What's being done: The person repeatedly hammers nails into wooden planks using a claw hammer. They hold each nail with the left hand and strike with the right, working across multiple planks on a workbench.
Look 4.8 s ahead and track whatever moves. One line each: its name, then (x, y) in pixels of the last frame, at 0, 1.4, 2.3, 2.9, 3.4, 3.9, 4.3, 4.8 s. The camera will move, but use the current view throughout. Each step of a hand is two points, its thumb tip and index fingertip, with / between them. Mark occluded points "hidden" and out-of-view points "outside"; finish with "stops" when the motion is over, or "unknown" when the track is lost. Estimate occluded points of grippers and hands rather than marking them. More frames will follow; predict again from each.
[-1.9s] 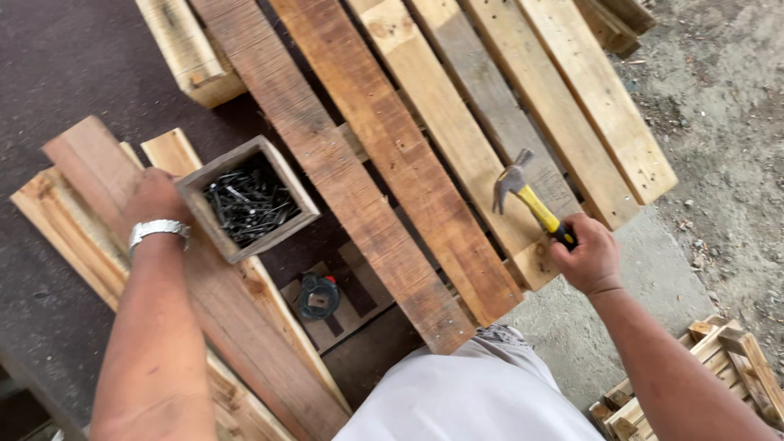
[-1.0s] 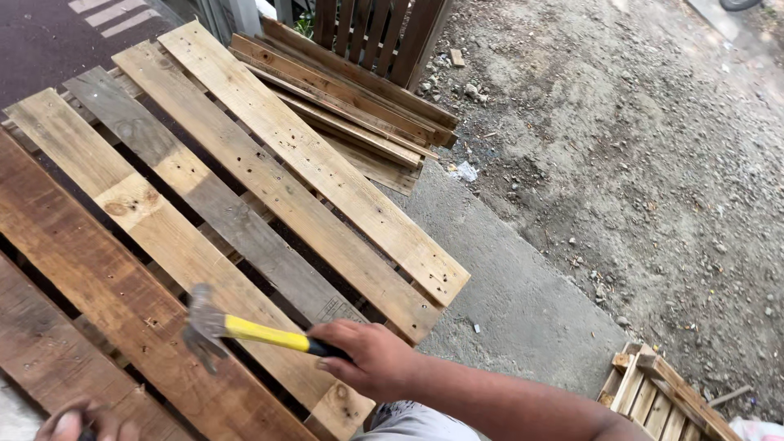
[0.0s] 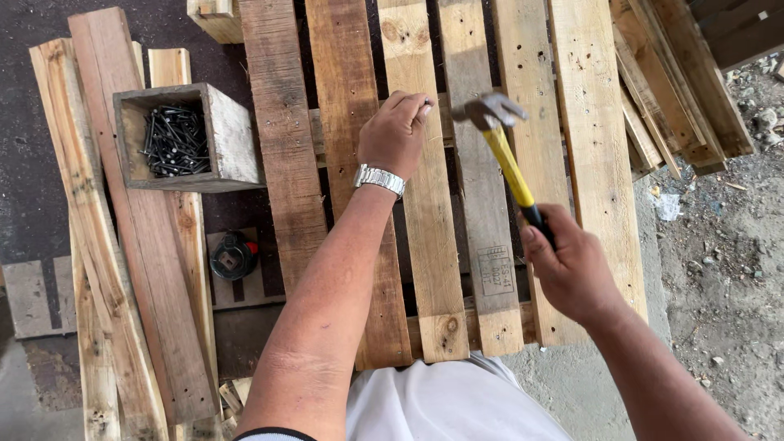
claw hammer with yellow and black handle: (503, 153) (490, 104) (467, 131) (505, 101) (496, 86) (671, 60) (655, 60) (710, 184)
small bunch of dark nails: hidden hidden hidden (332, 307) (328, 285) (322, 118) (347, 105) (346, 103)
left hand: (426, 107)/(428, 103) (423, 106)/(426, 101) (426, 105)/(424, 104) (327, 289)/(334, 274) (320, 267)/(328, 263) (335, 111)/(337, 112) (355, 97)/(355, 94) (350, 101)/(351, 101)
right hand: (528, 229)/(528, 227) (505, 183)/(510, 184) (498, 193)/(507, 194) (520, 185)/(519, 191) (524, 177)/(523, 180) (603, 145)/(572, 156) (578, 160)/(571, 175) (573, 175)/(556, 170)

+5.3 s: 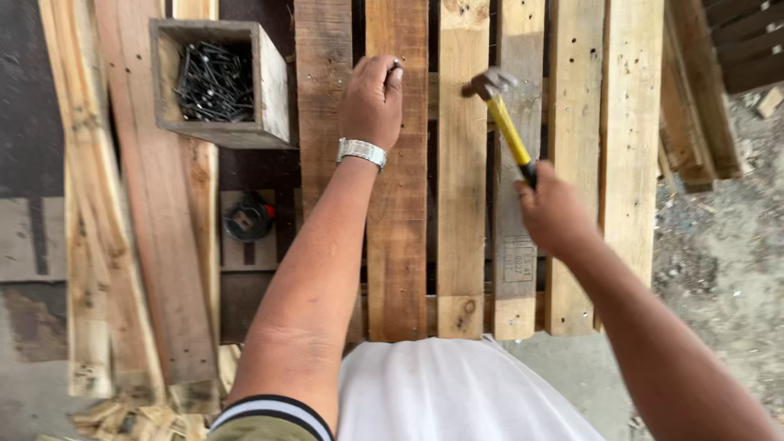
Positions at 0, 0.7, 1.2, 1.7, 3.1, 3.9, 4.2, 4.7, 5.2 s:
claw hammer with yellow and black handle: (503, 123) (587, 37) (596, 48) (508, 65) (459, 107) (451, 117) (691, 218) (455, 119) (527, 79)
small bunch of dark nails: (393, 69) hidden hidden (337, 181) (344, 142) (349, 144) (354, 145) (361, 104) hidden
left hand: (396, 71)/(395, 67) (417, 72)/(416, 70) (417, 74)/(418, 74) (337, 160)/(344, 147) (350, 138)/(352, 133) (355, 143)/(354, 138) (362, 146)/(361, 142) (370, 104)/(369, 100) (389, 95)/(390, 91)
right hand: (530, 190)/(533, 194) (539, 128)/(548, 133) (518, 129)/(525, 137) (516, 139)/(519, 144) (525, 151)/(523, 171) (496, 152)/(497, 155) (557, 171)/(548, 176) (493, 175)/(499, 176) (490, 177)/(500, 183)

